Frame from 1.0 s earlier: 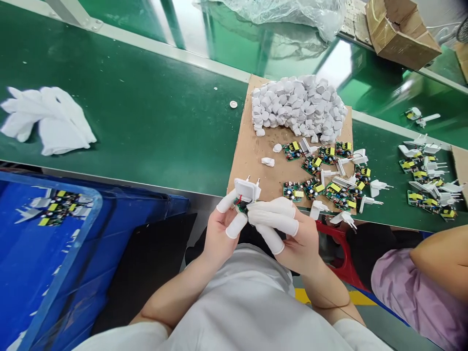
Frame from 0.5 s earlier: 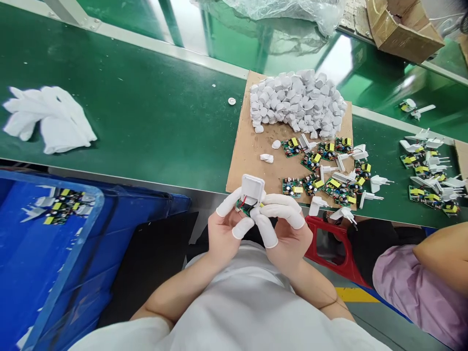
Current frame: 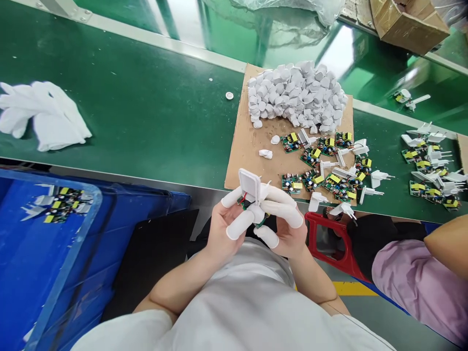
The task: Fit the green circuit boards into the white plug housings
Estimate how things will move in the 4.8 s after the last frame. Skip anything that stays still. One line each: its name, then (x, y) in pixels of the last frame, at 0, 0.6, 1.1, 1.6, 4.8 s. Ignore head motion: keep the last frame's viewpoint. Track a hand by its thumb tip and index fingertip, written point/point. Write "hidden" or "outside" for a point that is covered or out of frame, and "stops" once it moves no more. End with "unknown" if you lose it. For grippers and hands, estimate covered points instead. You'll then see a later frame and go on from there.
green circuit board with white plug: (251, 203) (259, 210) (261, 211) (259, 209) (328, 23)
left hand: (259, 211)/(252, 192) (272, 231)/(264, 196) (255, 218)/(261, 201) (258, 205)/(251, 216) (225, 191)/(245, 184)
right hand: (256, 232)/(264, 206) (247, 237)/(258, 214) (248, 242)/(253, 218) (236, 237)/(246, 227) unknown

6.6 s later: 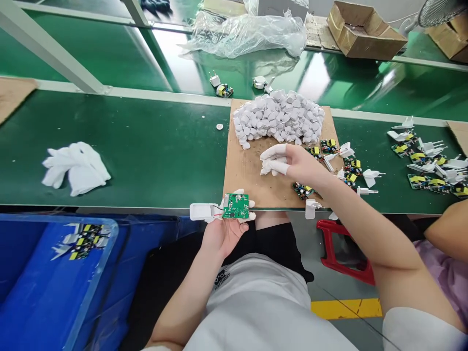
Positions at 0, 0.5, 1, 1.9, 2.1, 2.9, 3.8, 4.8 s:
green circuit board with white plug: (235, 206) (246, 212) (253, 216) (260, 213) (262, 213) (262, 213) (261, 219) (260, 222)
white putty lump: (266, 166) (252, 222) (255, 229) (257, 225) (257, 226) (263, 222) (259, 224) (258, 227)
left hand: (233, 201)/(241, 192) (239, 208)/(248, 201) unknown
right hand: (263, 170)/(258, 166) (258, 217)/(251, 218) (247, 221)/(246, 206) (251, 229)/(254, 215) (254, 225)/(255, 215) (266, 221)/(255, 217) (261, 226)/(253, 212) (258, 236)/(250, 214)

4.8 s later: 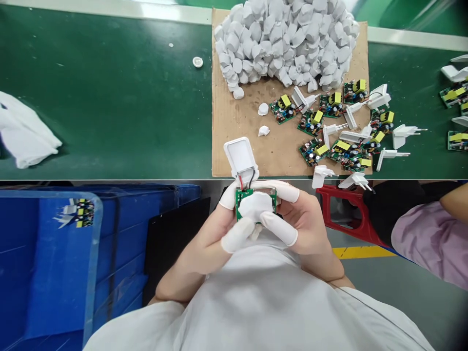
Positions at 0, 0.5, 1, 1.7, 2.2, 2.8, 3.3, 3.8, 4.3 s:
left hand: (252, 219)/(261, 174) (240, 203)/(265, 183) (253, 202)/(258, 183) (244, 197)/(264, 178) (258, 202)/(261, 173) (247, 198)/(254, 173) (256, 205)/(265, 178) (235, 195)/(256, 180) (254, 198)/(262, 178)
right hand: (256, 216)/(246, 187) (257, 201)/(248, 195) (265, 196)/(245, 196) (251, 205)/(243, 191) (251, 196)/(247, 196) (247, 209)/(239, 189) (255, 212)/(248, 193) (245, 218)/(246, 190) (249, 193)/(249, 194)

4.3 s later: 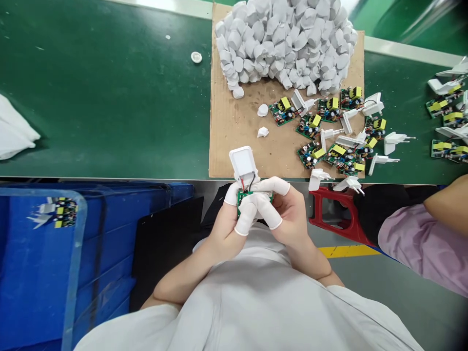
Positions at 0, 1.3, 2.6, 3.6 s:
green circuit board with white plug: (254, 203) (247, 195) (230, 193) (238, 196)
white putty lump: (255, 204) (249, 196) hidden hidden
left hand: (254, 201)/(261, 180) (250, 186)/(254, 183) (213, 191)/(227, 168) (242, 194)/(235, 179)
right hand: (249, 195)/(248, 196) (236, 209)/(234, 191) (268, 160)/(254, 134) (246, 199)/(240, 203)

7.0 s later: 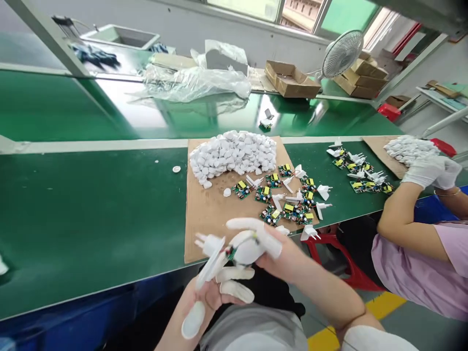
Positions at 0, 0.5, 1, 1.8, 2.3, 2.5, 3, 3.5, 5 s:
green circuit board with white plug: (243, 251) (283, 129) (273, 131) (244, 137) stops
green circuit board with white plug: (241, 189) (241, 189) (241, 191) (173, 231) (202, 240) (192, 256) (181, 287) (186, 291) (230, 283)
round white putty lump: (227, 192) (227, 192) (227, 192) (226, 193) (219, 215) (219, 214) (215, 223) (209, 266) (235, 307)
left hand: (202, 288)/(225, 259) (199, 271)/(218, 259) (244, 217)/(245, 199) (162, 235)/(173, 212) (194, 238)/(198, 223) (184, 256)/(187, 232) (168, 295)/(174, 258) (180, 296)/(188, 258) (224, 292)/(228, 240)
right hand: (250, 237)/(224, 225) (275, 117)/(279, 120) (262, 144)/(254, 135) (237, 191)/(231, 190) (226, 219)/(222, 218) (224, 217)/(221, 215) (221, 225)/(216, 222) (207, 259)/(203, 253) (222, 312)/(222, 280)

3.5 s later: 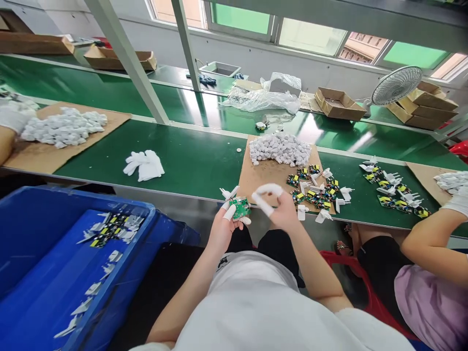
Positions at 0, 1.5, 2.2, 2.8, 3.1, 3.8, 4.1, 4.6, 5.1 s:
green circuit board with white plug: (238, 208) (279, 187) (283, 197) (292, 171) (280, 165) (273, 159) (273, 159) (269, 160) (269, 160)
round white putty lump: (255, 196) (278, 193) (286, 200) (292, 173) (281, 167) (274, 163) (273, 162) stops
left hand: (241, 201)/(242, 193) (270, 193)/(272, 180) (282, 193)/(280, 178) (288, 175)/(291, 173) (278, 168)/(279, 175) (277, 165)/(278, 172) (276, 161)/(278, 169) (269, 165)/(276, 165) (267, 165)/(276, 167)
right hand: (254, 194)/(251, 192) (273, 188)/(270, 187) unknown

